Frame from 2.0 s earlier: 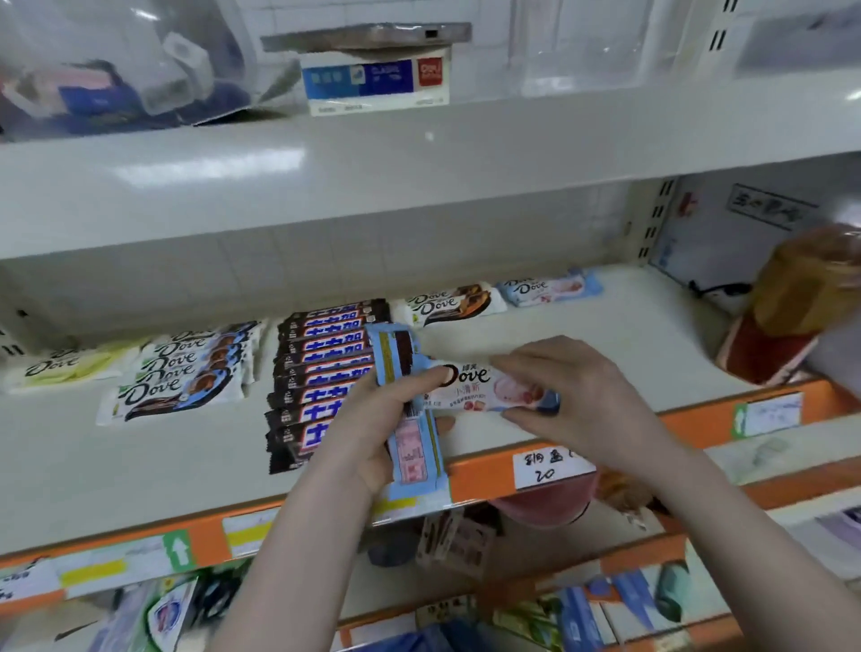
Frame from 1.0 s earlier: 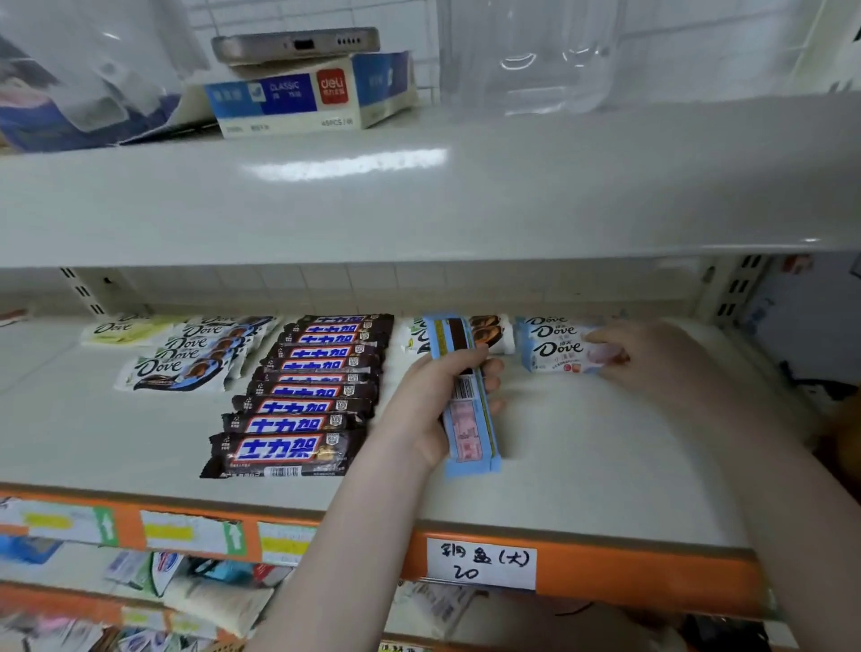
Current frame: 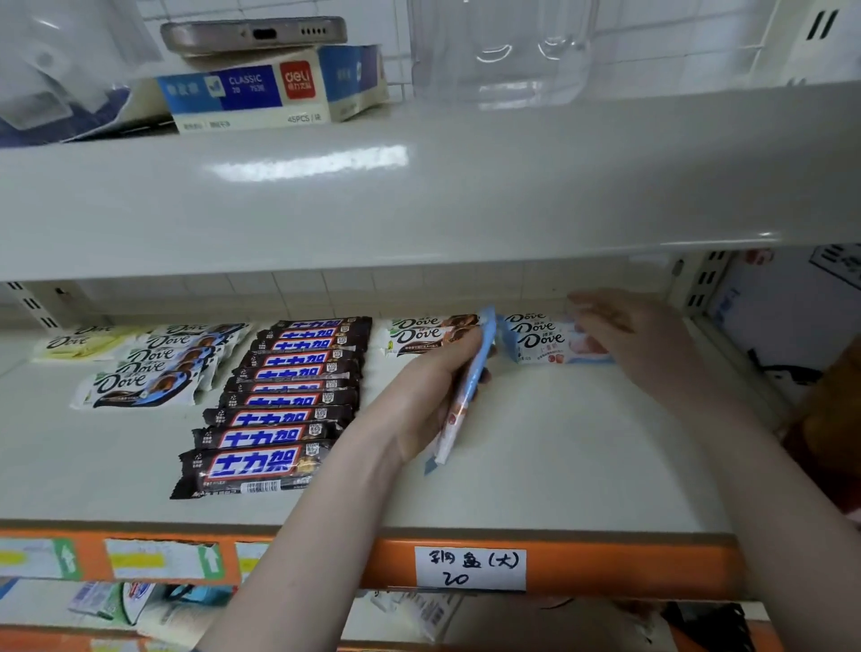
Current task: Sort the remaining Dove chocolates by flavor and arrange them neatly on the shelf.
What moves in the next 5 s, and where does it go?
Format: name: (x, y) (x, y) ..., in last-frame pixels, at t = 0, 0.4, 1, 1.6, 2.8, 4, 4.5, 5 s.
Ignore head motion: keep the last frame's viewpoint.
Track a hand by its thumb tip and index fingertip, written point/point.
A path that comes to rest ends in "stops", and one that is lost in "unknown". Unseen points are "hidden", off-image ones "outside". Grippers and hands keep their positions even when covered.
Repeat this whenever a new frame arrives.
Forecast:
light blue and pink Dove bar: (464, 390) (491, 411) (563, 386) (572, 361) hidden hidden hidden hidden
left hand: (482, 333)/(498, 355) (531, 384)/(530, 387) (532, 392)/(534, 366) (548, 381)/(544, 348) outside outside outside outside
right hand: (579, 307)/(565, 295) (540, 362)/(529, 348) (631, 369)/(617, 370) (639, 355)/(628, 349) outside outside outside outside

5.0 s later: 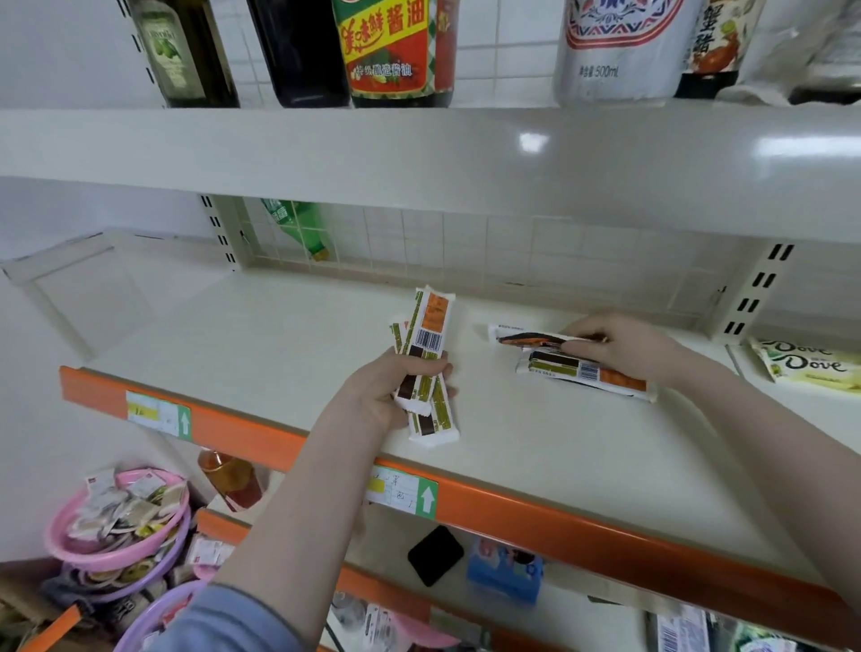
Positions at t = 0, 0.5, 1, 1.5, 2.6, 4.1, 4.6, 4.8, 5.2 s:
white and brown Dove bar: (549, 341) (562, 343) (547, 391) (544, 462) outside outside outside outside outside
white and brown Dove bar: (585, 372) (570, 357) (493, 352) (488, 419) outside hidden hidden hidden hidden
white and brown Dove bar: (424, 350) (433, 348) (438, 376) (442, 418) outside hidden hidden hidden hidden
white and brown Dove bar: (426, 403) (459, 407) (466, 430) (475, 469) outside hidden hidden hidden hidden
left hand: (450, 374)/(448, 357) (454, 338)/(462, 332) (468, 332)/(481, 353) (491, 377)/(504, 378) outside outside outside outside outside
right hand: (563, 343)/(556, 352) (567, 356)/(576, 352) (551, 372)/(530, 361) (557, 421)/(557, 418) outside outside outside outside outside

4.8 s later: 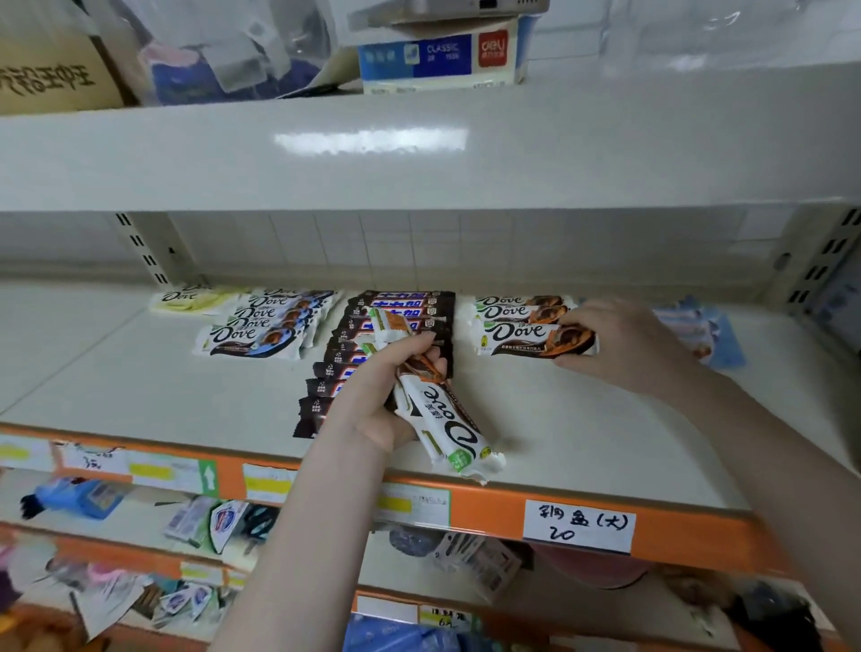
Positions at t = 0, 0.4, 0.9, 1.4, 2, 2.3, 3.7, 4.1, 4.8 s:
white and brown Dove bar: (535, 337) (525, 330) (521, 330) (511, 321) stops
white and brown Dove bar: (447, 417) (431, 402) (423, 391) (433, 362) (447, 364) (453, 382) (515, 345) (515, 340) (505, 329)
white and brown Dove bar: (400, 347) (391, 340) (387, 342) (385, 340) (408, 347) (423, 343) (398, 360) (402, 358) (448, 401)
white and brown Dove bar: (418, 419) (418, 412) (420, 406) (423, 384) (422, 414) (415, 418) (423, 413) (424, 417) (409, 383)
left hand: (439, 339)/(434, 351) (437, 333)/(433, 345) (427, 326)/(422, 338) (400, 309)/(427, 312) (461, 346)/(459, 340) (473, 361)/(475, 350) (391, 319)/(423, 327) (398, 321)/(435, 334) (471, 401)/(481, 370)
right hand: (561, 359)/(563, 326) (547, 339)/(549, 315) (544, 342)/(541, 313) (474, 377)/(462, 351) (490, 326)/(481, 320) (484, 306)/(475, 298) (545, 367)/(540, 335) (543, 366)/(541, 334) (502, 354)/(496, 344)

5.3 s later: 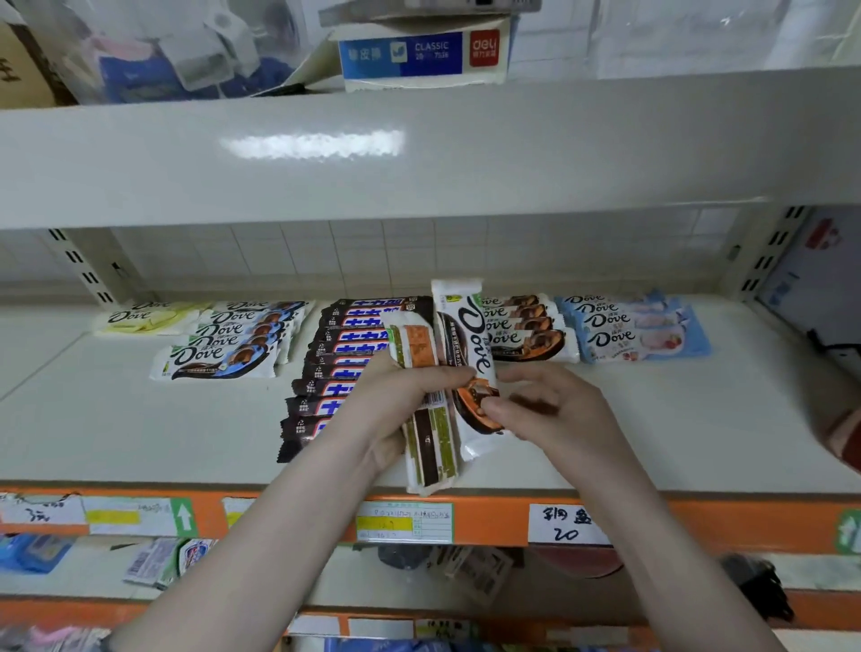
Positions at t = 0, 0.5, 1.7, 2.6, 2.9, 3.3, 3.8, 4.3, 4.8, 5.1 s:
white and brown Dove bar: (470, 366) (494, 389) (518, 358) (516, 351) stops
white and brown Dove bar: (424, 403) (412, 405) (419, 414) (427, 379) (473, 352) (503, 370) (520, 378) (517, 372) stops
left hand: (473, 384)/(472, 357) (461, 362)/(453, 352) (445, 354)/(443, 358) (360, 300)/(419, 323) (437, 315)/(456, 315) (464, 357)/(456, 347) (490, 390)/(475, 348) (485, 380)/(479, 335) (490, 376)/(484, 339) (477, 392)/(463, 367)
right hand: (482, 399)/(491, 371) (521, 396)/(510, 365) (538, 370)/(521, 334) (472, 461)/(457, 399) (527, 378)/(514, 358) (535, 402)/(529, 350) (548, 395)/(534, 345) (553, 379)/(538, 343) (557, 384)/(544, 350) (548, 380)/(538, 350)

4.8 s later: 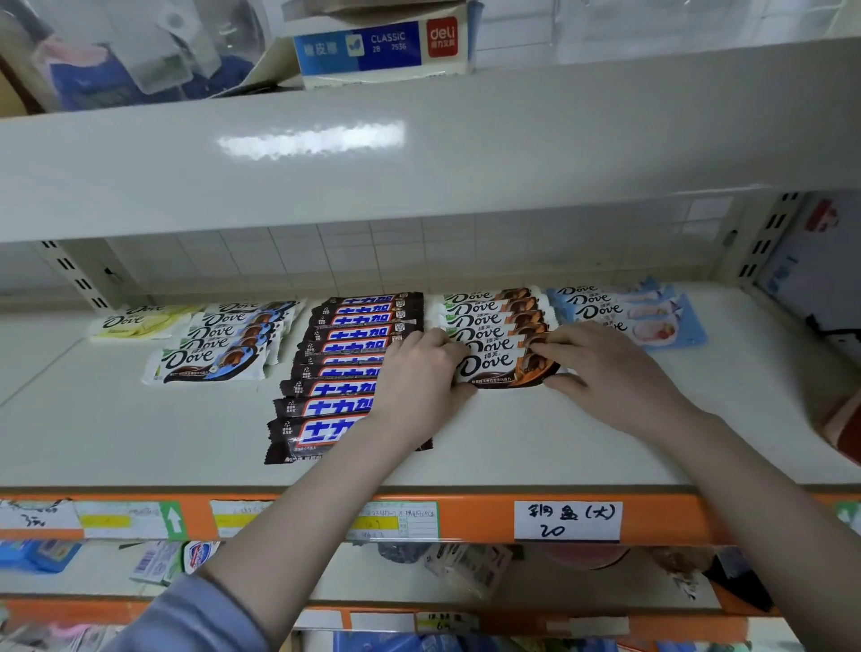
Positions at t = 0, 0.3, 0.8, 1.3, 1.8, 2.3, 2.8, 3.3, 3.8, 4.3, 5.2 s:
white and brown Dove bar: (506, 366) (501, 365) (525, 365) stops
left hand: (478, 372)/(472, 335) (465, 389)/(451, 363) (326, 439)/(343, 360) (323, 436)/(344, 364) (338, 420)/(342, 352) (338, 417)/(336, 346) (340, 392)/(334, 336) (308, 444)/(321, 366) (325, 447)/(329, 357) (328, 445)/(325, 359) (292, 448)/(323, 392)
right hand: (547, 378)/(533, 344) (536, 375)/(527, 344) (385, 440)/(391, 359) (363, 437)/(384, 362) (355, 409)/(380, 343) (349, 388)/(373, 335) (338, 366)/(368, 342) (346, 429)/(371, 357) (333, 457)/(369, 357) (336, 450)/(370, 360) (346, 459)/(367, 382)

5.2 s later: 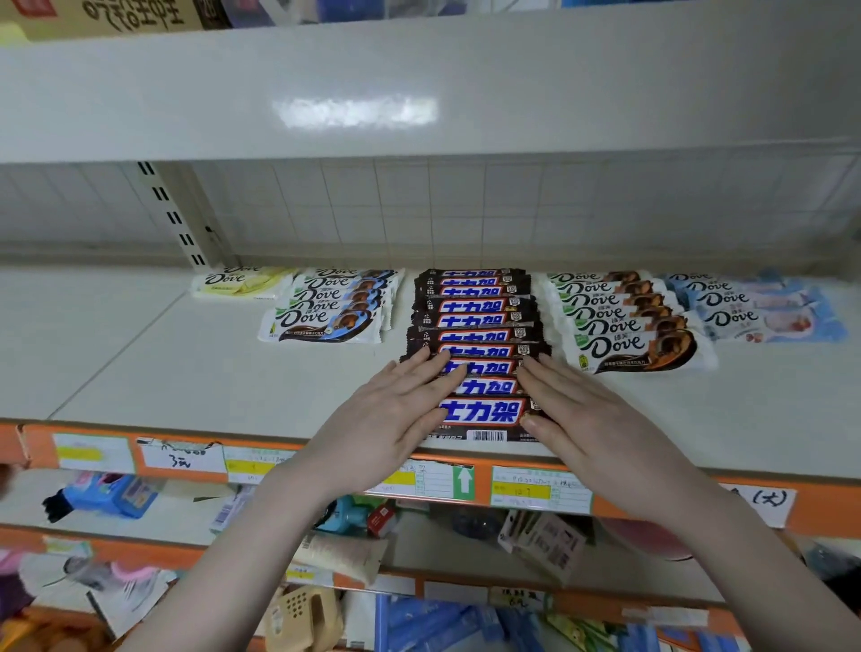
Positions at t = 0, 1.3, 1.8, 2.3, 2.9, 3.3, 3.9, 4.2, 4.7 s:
left hand: (447, 411)/(463, 358) (456, 393)/(439, 335) (305, 351)/(301, 304) (295, 340)/(309, 304) (288, 322)/(295, 291) (242, 306)/(242, 274) (264, 306)/(264, 273) (348, 314)/(348, 279) (635, 345)/(602, 297)
right hand: (539, 422)/(510, 352) (498, 358)/(498, 319) (367, 338)/(375, 299) (344, 334)/(347, 308) (305, 315)/(354, 311) (295, 307)/(326, 298) (322, 299)/(365, 295) (459, 324)/(484, 309) (744, 348)/(739, 342)

